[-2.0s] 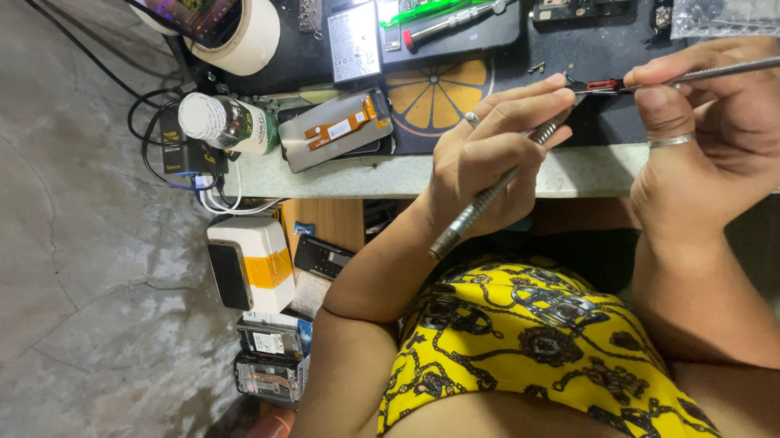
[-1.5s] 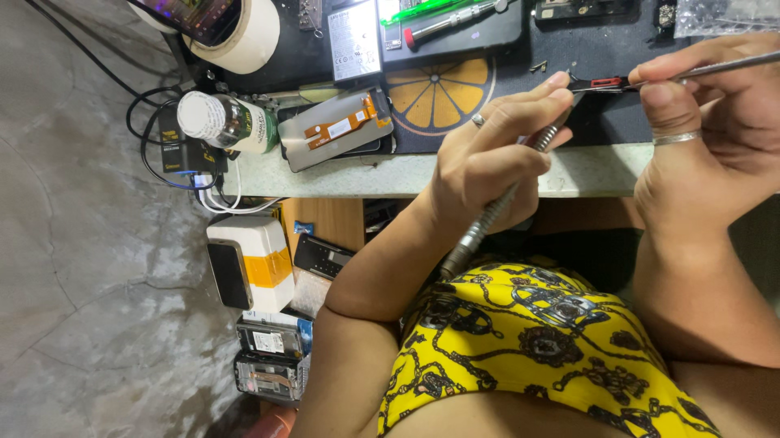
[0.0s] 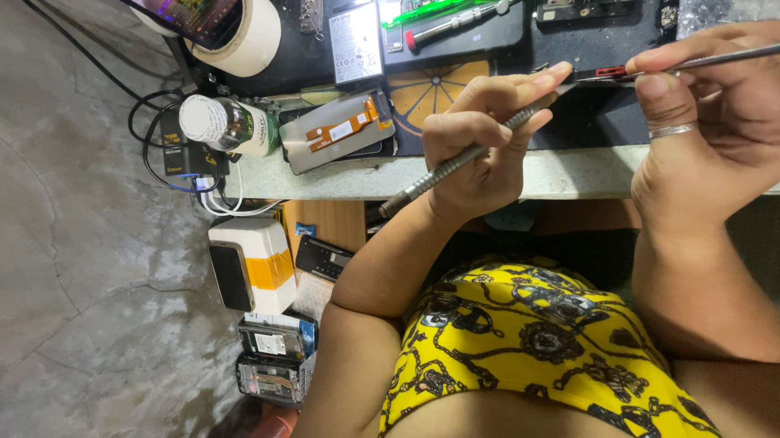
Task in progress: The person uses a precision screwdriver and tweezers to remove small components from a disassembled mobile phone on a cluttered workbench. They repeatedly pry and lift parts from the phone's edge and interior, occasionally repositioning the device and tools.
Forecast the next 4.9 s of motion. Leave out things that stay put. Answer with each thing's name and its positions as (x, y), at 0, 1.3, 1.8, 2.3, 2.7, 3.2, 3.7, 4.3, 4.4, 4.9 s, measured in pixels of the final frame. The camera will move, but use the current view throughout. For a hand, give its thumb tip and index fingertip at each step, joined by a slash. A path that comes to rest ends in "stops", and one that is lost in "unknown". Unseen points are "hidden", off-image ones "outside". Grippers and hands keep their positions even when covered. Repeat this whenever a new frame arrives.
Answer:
black smartphone: (613, 80) (605, 78) (616, 82) (617, 79) (629, 81) (627, 85) (660, 76) (666, 77) (664, 78) (610, 89)
ribbed metal precision knife: (475, 151) (468, 126) (483, 127) (483, 130) (493, 137) (490, 135) (517, 111) (532, 119) (528, 120) (480, 119)
smooth thin metal pry tool: (713, 60) (720, 18) (739, 31) (744, 37) (761, 36) (757, 36) outside outside outside (742, 26)
left hand: (540, 118)/(496, 116) (550, 102)/(511, 90) (566, 102)/(527, 89) (571, 95)/(533, 85) (582, 106)/(549, 93) (575, 110)/(541, 95) (599, 91)/(564, 75) (618, 90)/(585, 78) (615, 91)/(583, 79) (568, 99)/(532, 94)
right hand: (634, 79)/(652, 76) (636, 68)/(646, 69) (642, 57)/(659, 69) (648, 57)/(653, 62) (663, 57)/(670, 68) (665, 61)/(673, 70) (741, 41)/(752, 39) (741, 39)/(763, 39) (735, 44)/(753, 41) (642, 59)/(655, 72)

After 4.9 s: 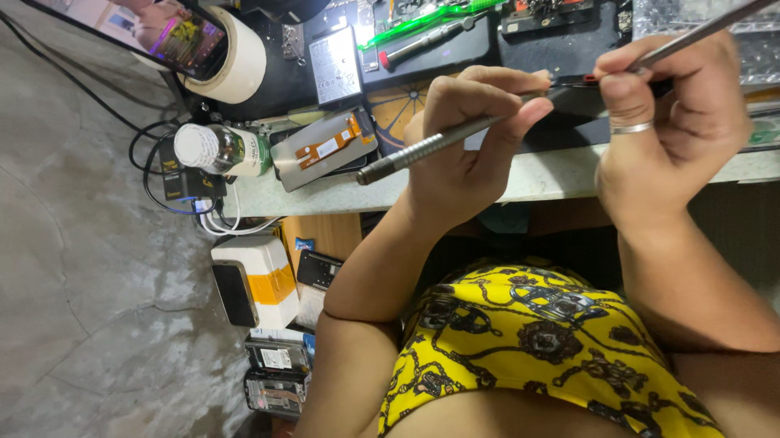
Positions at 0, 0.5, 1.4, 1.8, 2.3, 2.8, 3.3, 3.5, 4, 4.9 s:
black smartphone: (578, 100) (547, 108) (552, 111) (552, 111) (563, 117) (565, 112) (582, 104) (589, 100) (605, 92) (629, 101)
ribbed metal precision knife: (456, 133) (431, 135) (446, 138) (458, 137) (538, 114) (533, 54) (521, 65) (505, 81) (473, 79) (509, 143)
smooth thin metal pry tool: (695, 36) (655, 53) (659, 69) (660, 67) (657, 65) (661, 61) (664, 67) (662, 73) (722, 54) (742, 79)
left hand: (538, 111)/(502, 108) (512, 123)/(478, 117) (521, 123)/(489, 122) (532, 123)/(503, 116) (558, 111)/(538, 80) (558, 101)/(537, 51) (556, 97)/(532, 44) (547, 92)/(520, 76) (555, 79)/(526, 75) (580, 120)/(561, 103)
right hand: (605, 70)/(620, 81) (566, 95)/(586, 103) (567, 100)/(581, 104) (566, 100)/(583, 102) (576, 104)/(595, 103) (575, 93)/(600, 91) (564, 95)/(582, 97) (559, 91)/(580, 101) (669, 66)/(686, 67) (675, 81)/(682, 86)

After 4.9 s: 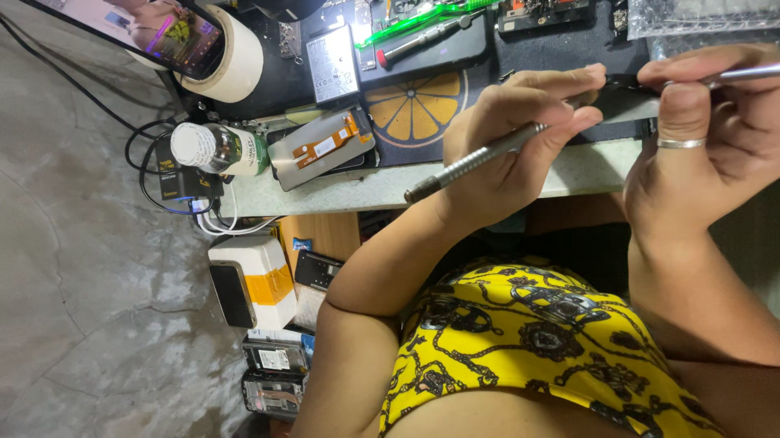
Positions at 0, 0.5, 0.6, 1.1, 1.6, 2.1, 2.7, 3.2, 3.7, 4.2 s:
black smartphone: (626, 100) (596, 107) (593, 109) (595, 110) (621, 113) (616, 110) (644, 118) (670, 125) (621, 124) (617, 111)
ribbed metal precision knife: (506, 144) (496, 170) (495, 173) (506, 200) (516, 194) (508, 160) (532, 179) (548, 179) (510, 166) (501, 136)
smooth thin metal pry tool: (741, 75) (703, 104) (699, 105) (707, 102) (732, 103) (730, 96) (755, 105) (769, 136) (745, 143) (736, 117)
left hand: (577, 119)/(558, 103) (573, 132)/(545, 123) (573, 131)/(545, 124) (580, 138)/(552, 131) (599, 137)/(574, 129) (597, 129)/(569, 114) (617, 143)/(591, 138) (631, 153)/(604, 153) (595, 141)/(567, 151) (582, 127)/(558, 107)
right hand: (673, 79)/(680, 83) (622, 101)/(632, 101) (621, 99)/(630, 102) (625, 103)/(636, 105) (660, 102)/(674, 105) (655, 102)/(666, 104) (701, 114)/(695, 111) (730, 129)/(722, 122) (675, 134)/(696, 126) (679, 129)/(694, 114)

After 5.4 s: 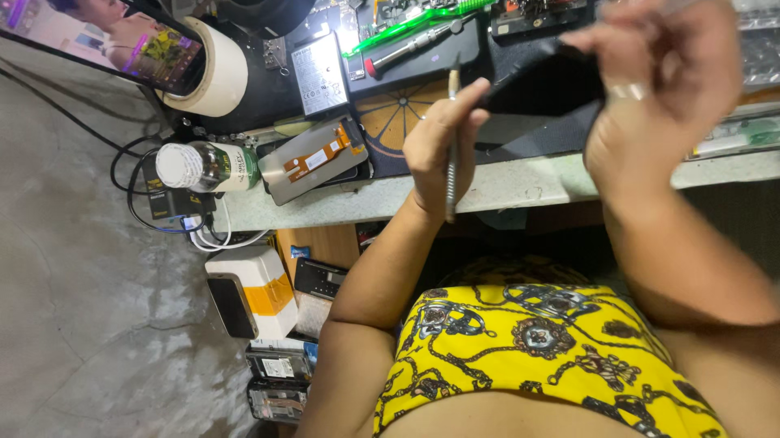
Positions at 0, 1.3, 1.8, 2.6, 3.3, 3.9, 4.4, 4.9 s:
black smartphone: (544, 85) (519, 26) (524, 16) (527, 19) (537, 16) (536, 15) (542, 17) (547, 14)
ribbed metal precision knife: (452, 146) (440, 118) (476, 114) (482, 119) (482, 121) (476, 119) (468, 119) (470, 120)
smooth thin metal pry tool: (670, 7) outside outside outside outside outside outside outside
left hand: (481, 107)/(477, 85) (476, 76)/(458, 68) (527, 98)/(488, 84) (525, 102)/(491, 92) (524, 98)/(496, 100) (517, 86)/(492, 92) stops
right hand: (621, 34)/(633, 29) outside outside outside outside outside outside outside

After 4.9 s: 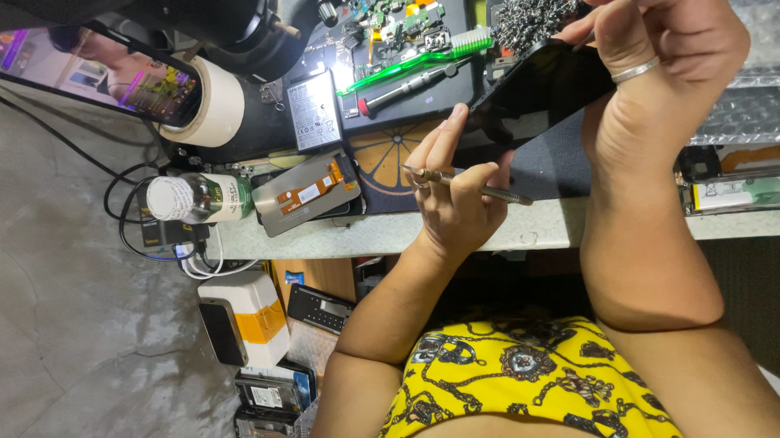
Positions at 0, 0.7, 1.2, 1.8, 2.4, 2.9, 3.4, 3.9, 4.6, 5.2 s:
black smartphone: (539, 95) (536, 105) (518, 120) (543, 151) (527, 192) (516, 198) (494, 201) (486, 200) (518, 195) (556, 200)
ribbed metal precision knife: (463, 185) (450, 207) (409, 211) (428, 186) (407, 229) (406, 233) (406, 243) (394, 250) (408, 232) (442, 246)
smooth thin metal pry tool: (587, 38) (594, 41) (588, 47) (637, 75) (625, 137) (592, 141) (563, 139) (560, 141) (602, 133) (662, 151)
left hand: (510, 151)/(488, 160) (477, 189)/(459, 152) (429, 179)/(405, 148) (470, 176)/(465, 153) (470, 218)/(435, 202) (464, 216)/(433, 219) (449, 225)/(423, 219) (445, 222)/(411, 223) (470, 215)/(430, 208) (515, 230)/(473, 224)
right hand: (610, 25)/(597, 21) (620, 38)/(609, 25) (618, 44)/(598, 34) (585, 102)/(592, 90) (553, 167)/(575, 169) (536, 180)/(548, 171) (504, 181)/(510, 168) (504, 184)/(509, 175) (539, 168)/(546, 152) (591, 171)/(609, 164)

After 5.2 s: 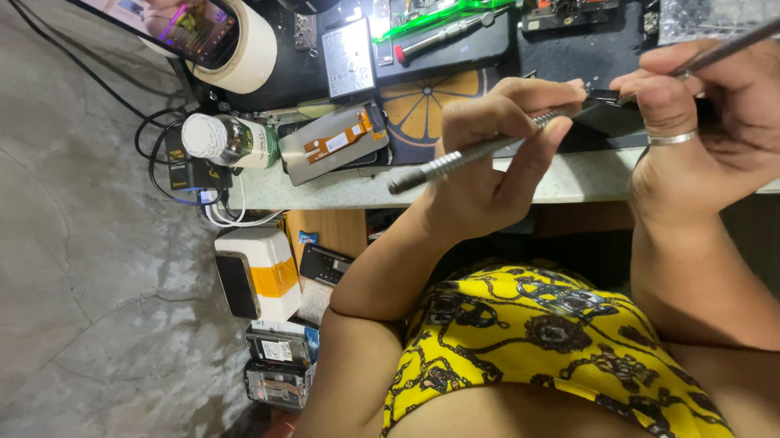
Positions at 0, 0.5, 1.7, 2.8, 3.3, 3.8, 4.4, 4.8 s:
black smartphone: (609, 102) (597, 119) (583, 114) (609, 122) (605, 123) (613, 115) stops
ribbed metal precision knife: (487, 147) (530, 130) (484, 159) (546, 142) (536, 119) (526, 127) (532, 145) (546, 138)
smooth thin metal pry tool: (725, 50) (711, 79) (700, 71) (714, 102) (714, 126) (720, 132) (718, 114) (715, 105)
left hand: (566, 129)/(527, 117) (576, 132)/(547, 104) (551, 144)/(507, 123) (577, 135)/(565, 115) (582, 126)/(557, 108) (584, 125)/(557, 105) (590, 133)/(559, 114) (589, 128)/(568, 107)
right hand: (646, 76)/(662, 75) (624, 98)/(636, 97) (620, 91)/(635, 97) (636, 119)/(642, 100) (640, 126)/(646, 121) (643, 132)/(655, 121) (650, 119)/(663, 116) (647, 114)/(659, 112)

